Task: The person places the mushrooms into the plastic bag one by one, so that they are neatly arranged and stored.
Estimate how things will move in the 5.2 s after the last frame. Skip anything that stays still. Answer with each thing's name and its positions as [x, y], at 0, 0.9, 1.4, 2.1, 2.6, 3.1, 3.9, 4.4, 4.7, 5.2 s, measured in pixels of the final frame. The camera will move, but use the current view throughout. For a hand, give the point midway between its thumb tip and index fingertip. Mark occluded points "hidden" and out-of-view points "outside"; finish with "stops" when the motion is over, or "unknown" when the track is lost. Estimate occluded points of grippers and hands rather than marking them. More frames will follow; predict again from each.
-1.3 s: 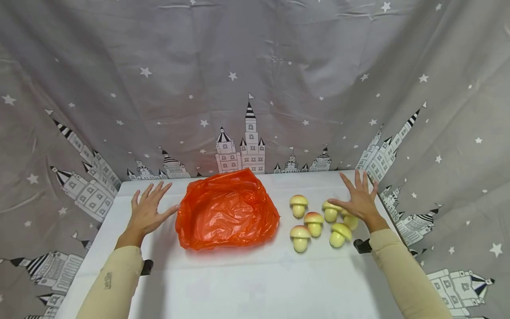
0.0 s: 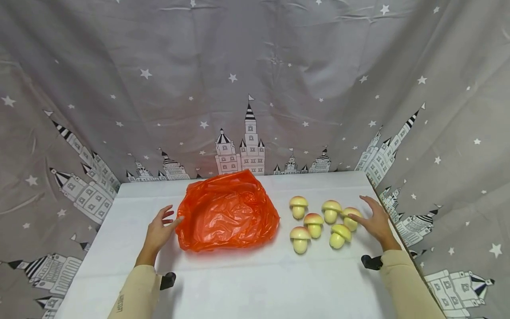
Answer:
yellow toy mushroom: [351, 218] [351, 217] [349, 217] [349, 217] [354, 211] [350, 202] [319, 198] [296, 195] [285, 193] [267, 192]
right hand: [346, 205] [343, 212] [340, 211] [341, 211] [348, 205] [344, 197] [311, 191] [289, 189] [278, 187] [259, 187]

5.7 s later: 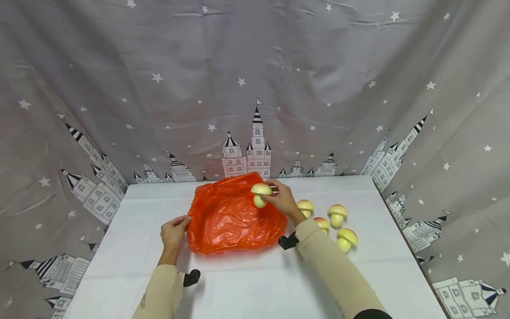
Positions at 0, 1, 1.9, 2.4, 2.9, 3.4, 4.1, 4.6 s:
yellow toy mushroom: [261, 194] [238, 197] [227, 205] stops
right hand: [252, 189] [229, 191] [219, 200] [216, 200] [216, 200] [217, 199] [225, 195] [239, 200]

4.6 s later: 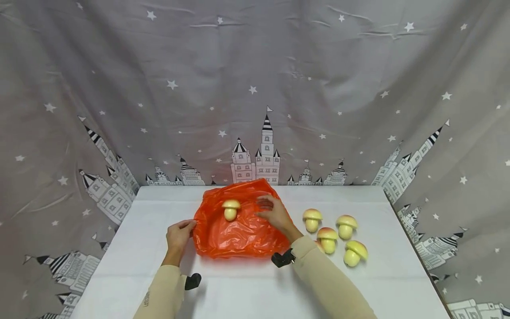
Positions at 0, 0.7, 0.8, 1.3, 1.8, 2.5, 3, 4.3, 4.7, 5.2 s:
yellow toy mushroom: [346, 226] [346, 226] [346, 226] [346, 226] [346, 226] [346, 226] [346, 226] [344, 225] [346, 222] [343, 215]
right hand: [247, 205] [270, 205] [274, 204] [294, 203] [315, 206] [331, 212] [333, 215] [337, 218] [338, 215] [337, 208]

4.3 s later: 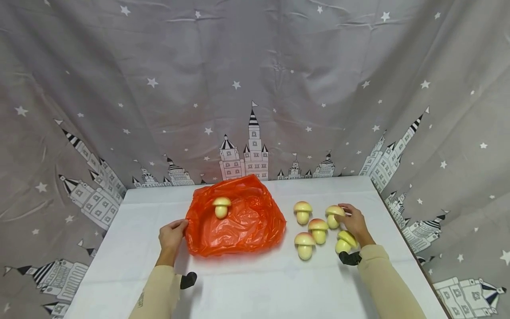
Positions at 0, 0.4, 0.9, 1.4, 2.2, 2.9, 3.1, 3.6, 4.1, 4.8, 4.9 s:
yellow toy mushroom: [334, 216] [335, 213] [332, 207] [322, 203] [304, 200] [284, 203] [277, 200] [267, 200] [254, 200] [244, 200] [243, 200]
right hand: [327, 209] [328, 207] [326, 200] [316, 198] [298, 194] [278, 196] [271, 194] [261, 194] [248, 194] [237, 194] [236, 194]

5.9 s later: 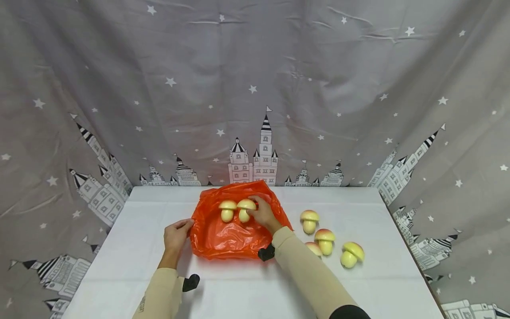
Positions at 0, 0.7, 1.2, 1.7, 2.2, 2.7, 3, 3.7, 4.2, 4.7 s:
right hand: [238, 203] [236, 205] [235, 205] [233, 205] [241, 206] [261, 209] [279, 209] [299, 210] stops

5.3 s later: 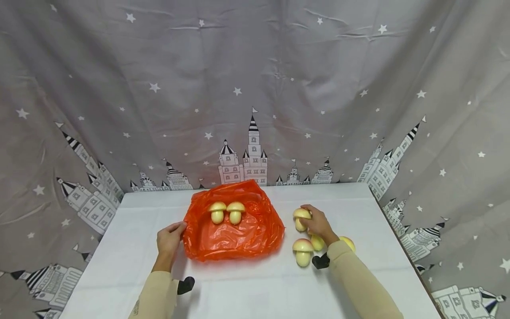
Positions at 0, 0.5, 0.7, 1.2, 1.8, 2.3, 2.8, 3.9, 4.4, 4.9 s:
yellow toy mushroom: [301, 219] [298, 216] [295, 214] [290, 208] [279, 205] [267, 205] [258, 206] [252, 209] stops
right hand: [291, 212] [287, 210] [285, 208] [281, 201] [269, 199] [259, 198] [249, 199] [243, 202] stops

